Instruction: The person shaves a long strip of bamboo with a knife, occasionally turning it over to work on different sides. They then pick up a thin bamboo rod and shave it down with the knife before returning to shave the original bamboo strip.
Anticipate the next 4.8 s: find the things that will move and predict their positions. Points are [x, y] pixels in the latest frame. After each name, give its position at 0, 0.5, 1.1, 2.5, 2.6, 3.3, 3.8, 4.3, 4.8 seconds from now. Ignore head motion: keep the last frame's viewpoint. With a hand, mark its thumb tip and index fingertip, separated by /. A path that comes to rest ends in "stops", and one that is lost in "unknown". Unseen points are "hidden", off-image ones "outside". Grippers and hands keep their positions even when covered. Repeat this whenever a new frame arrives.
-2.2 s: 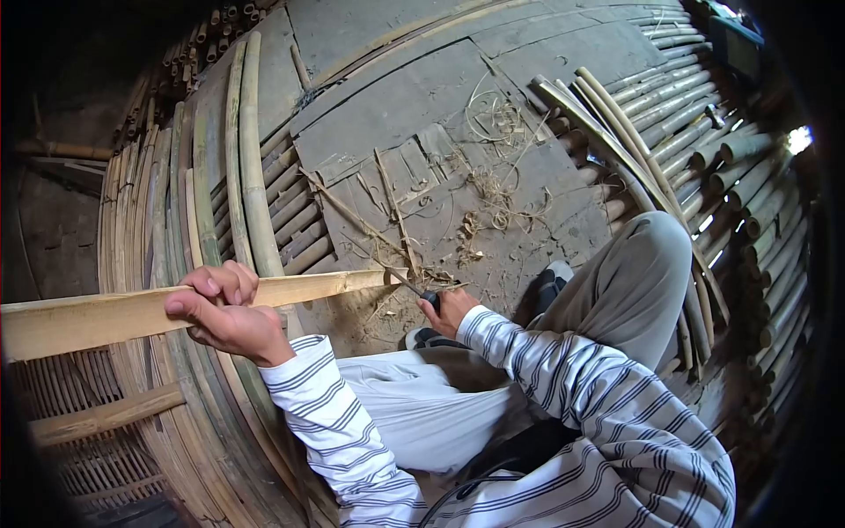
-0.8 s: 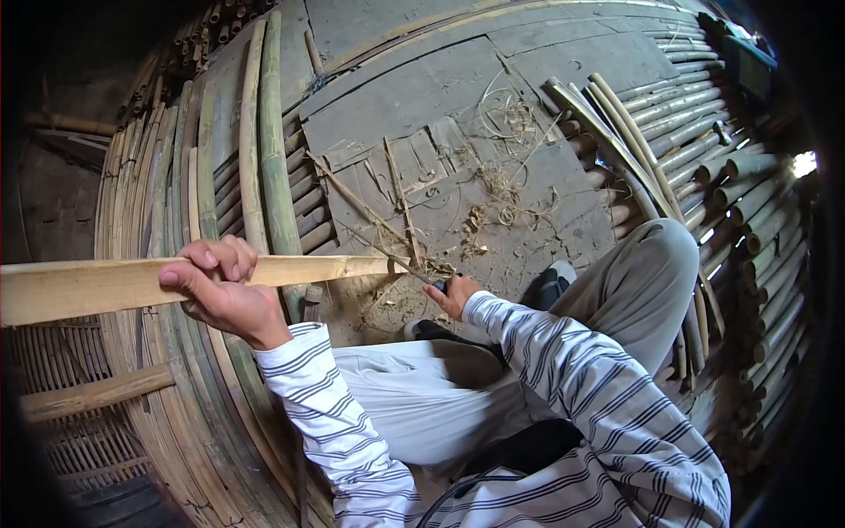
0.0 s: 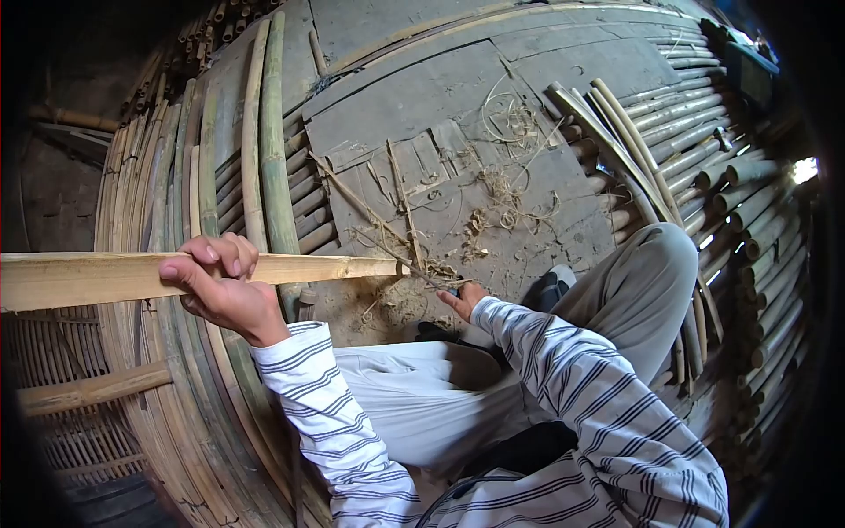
long flat bamboo strip: [156, 275] [150, 294] [204, 286] [162, 257] [159, 267] [163, 273] [175, 291] [175, 288] [187, 293]
long knife with dark handle: [420, 272] [430, 268] [422, 254] [396, 271] [354, 265] [364, 267] [405, 265] [308, 264] [341, 267]
left hand: [156, 270]/[210, 258] [153, 287]/[205, 273] [172, 256]/[189, 266] [178, 220]/[222, 241] [169, 234]/[214, 247] [165, 249]/[216, 257] [161, 264]/[202, 264] [165, 311]/[223, 274] [177, 318]/[230, 293]
right hand: [437, 292]/[461, 306] [440, 284]/[463, 303] [416, 275]/[441, 297] [405, 288]/[423, 318] [389, 302]/[408, 323] [390, 303]/[409, 322] [411, 282]/[431, 311] [355, 308]/[383, 330] [374, 311]/[398, 330]

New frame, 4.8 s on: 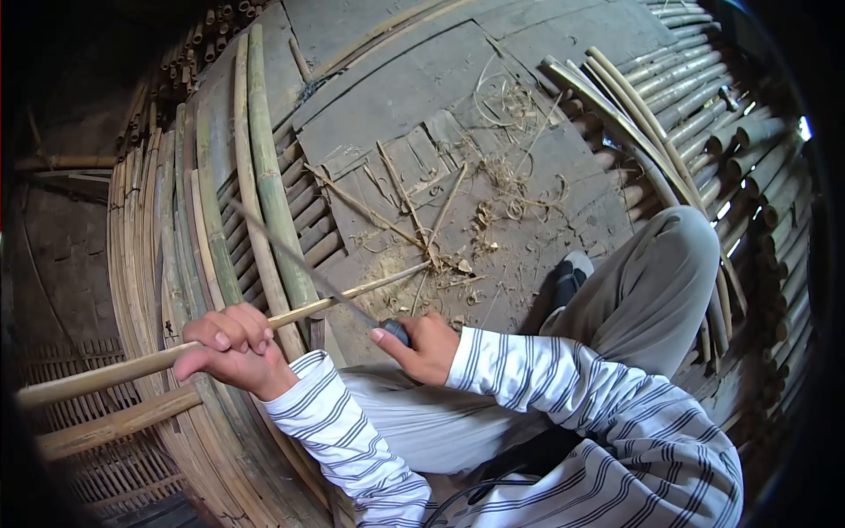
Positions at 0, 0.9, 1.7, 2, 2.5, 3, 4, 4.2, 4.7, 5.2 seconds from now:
long flat bamboo strip: [182, 354] [179, 356] [275, 344] [271, 348] [277, 346] [273, 353] [269, 348] stops
long knife with dark handle: [337, 293] [406, 274] [334, 305] [369, 288] [375, 286] [357, 295] [364, 294] [385, 286] [395, 281] [408, 273]
left hand: [176, 380]/[223, 345] [173, 324]/[219, 349] [206, 368]/[229, 384] [210, 376]/[227, 387] [220, 390]/[233, 394] [218, 395]/[230, 398] [213, 387]/[225, 392] [212, 392]/[226, 395] [211, 382]/[226, 393] [206, 371]/[221, 384]
right hand: [374, 337]/[404, 348] [412, 290]/[436, 321] [378, 338]/[409, 353] [391, 319]/[421, 335] [395, 314]/[421, 335] [386, 328]/[416, 339] [390, 320]/[421, 336] [403, 311]/[428, 329] [413, 309]/[438, 325] [426, 298]/[451, 313]

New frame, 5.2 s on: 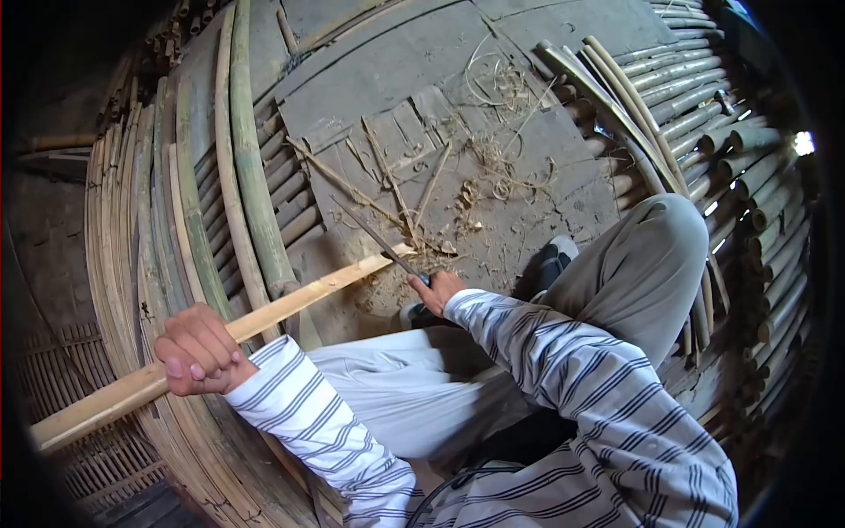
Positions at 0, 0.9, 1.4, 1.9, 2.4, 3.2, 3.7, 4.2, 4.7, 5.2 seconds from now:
long flat bamboo strip: [239, 330] [234, 335] [179, 332] [194, 336] [202, 344] [184, 336] [213, 328] [220, 322] stops
long knife with dark handle: [389, 251] [404, 245] [381, 213] [433, 203] [396, 247] [393, 244] [296, 286] [302, 287] [327, 273] [335, 264]
left hand: [176, 359]/[192, 372] [166, 357]/[190, 374] [164, 329]/[162, 307] [136, 332]/[160, 328] [149, 355]/[167, 344] [127, 349]/[159, 333] [129, 367]/[173, 350] [124, 356]/[173, 347] stops
right hand: [408, 277]/[432, 293] [425, 272]/[449, 280] [388, 253]/[418, 266] [432, 239]/[452, 253] [409, 271]/[438, 288] [403, 267]/[432, 283] [347, 322]/[378, 331] [355, 326]/[385, 330] [366, 312]/[393, 317] [371, 297]/[402, 305]

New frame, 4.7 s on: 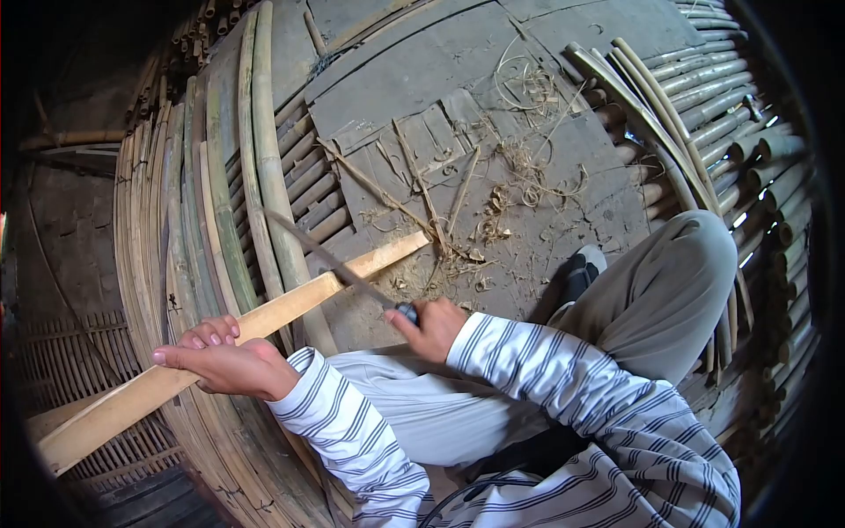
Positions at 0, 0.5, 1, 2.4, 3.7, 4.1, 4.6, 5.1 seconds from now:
long flat bamboo strip: [248, 327] [244, 327] [244, 323] [241, 323] [232, 312] [233, 307] [152, 361] [133, 368]
long knife with dark handle: [353, 279] [361, 269] [373, 273] [374, 271] [448, 271] [450, 272] [456, 267] [419, 231]
left hand: [153, 355]/[201, 352] [150, 352]/[196, 349] [147, 347]/[193, 344] [150, 342]/[192, 344] [144, 319]/[191, 324] [139, 313]/[189, 320] [150, 335]/[186, 335] [150, 337]/[184, 330]
right hand: [389, 319]/[416, 324] [395, 304]/[426, 312] [396, 303]/[421, 319] [408, 304]/[437, 314] [466, 298]/[496, 311] [474, 301]/[504, 313] [469, 287]/[503, 304] [449, 263]/[472, 288]

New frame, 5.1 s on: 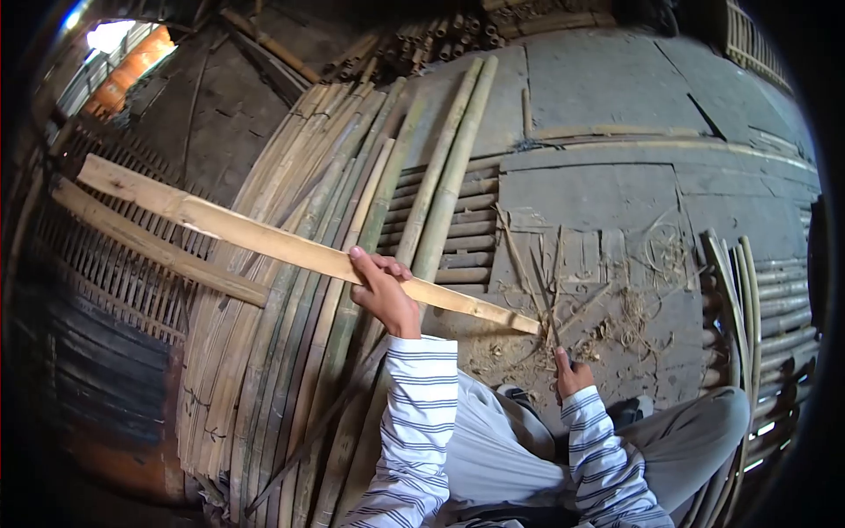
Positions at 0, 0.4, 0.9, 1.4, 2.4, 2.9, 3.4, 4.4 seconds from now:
long flat bamboo strip: [310, 255] [305, 247] [325, 182] [328, 163] [372, 130] [411, 129] [409, 114] [350, 145]
long knife with dark handle: [551, 317] [549, 317] [549, 314] [556, 309] [564, 312] [611, 97] [557, 95] [707, 179]
left hand: [351, 248]/[382, 266] [357, 249]/[387, 267] [398, 216]/[423, 237] [412, 209]/[439, 232] [483, 211]/[452, 214] [513, 253]/[491, 232] [249, 118]/[264, 53] unknown
right hand: [559, 349]/[559, 378] [558, 348]/[557, 378] [557, 346]/[557, 374] [561, 345]/[562, 370] [562, 346]/[568, 367] [539, 233]/[583, 235] [492, 237]/[528, 247] unknown

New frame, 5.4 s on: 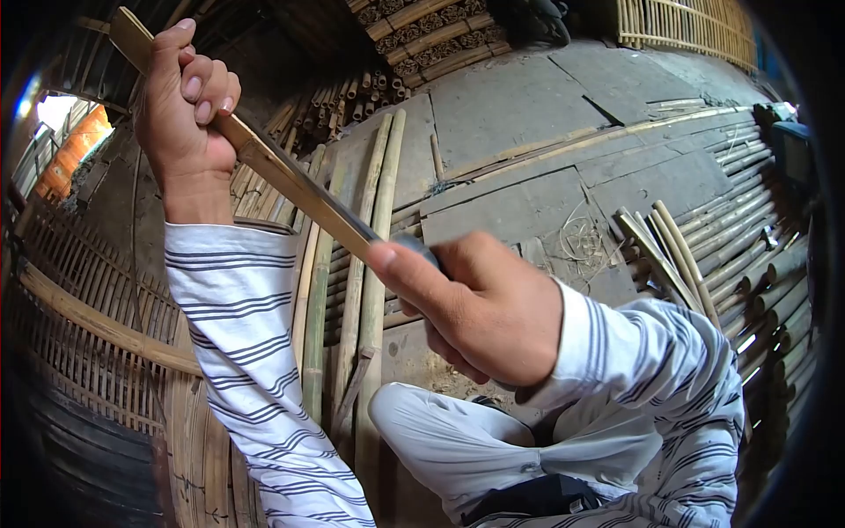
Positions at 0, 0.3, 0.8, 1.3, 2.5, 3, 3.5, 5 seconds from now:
long flat bamboo strip: [323, 211] [319, 209] [324, 219] [331, 225] [348, 222] [336, 225] [319, 229] [365, 299]
long knife with dark handle: [359, 227] [348, 219] [367, 238] [363, 235] [401, 247] [401, 252] [415, 270] [463, 326]
left hand: [184, 22]/[179, 60] [184, 21]/[178, 60] [180, 25]/[174, 63] [177, 30]/[170, 67] [193, 43]/[180, 74] [176, 49]/[169, 75] [149, 62]/[153, 77] [170, 91]/[139, 77]
right hand: [379, 233]/[429, 315] [366, 240]/[418, 313] [386, 251]/[431, 317] [397, 263]/[439, 327] [438, 291]/[451, 346] [436, 293]/[462, 350] [440, 305]/[466, 348] [474, 356]/[486, 382]

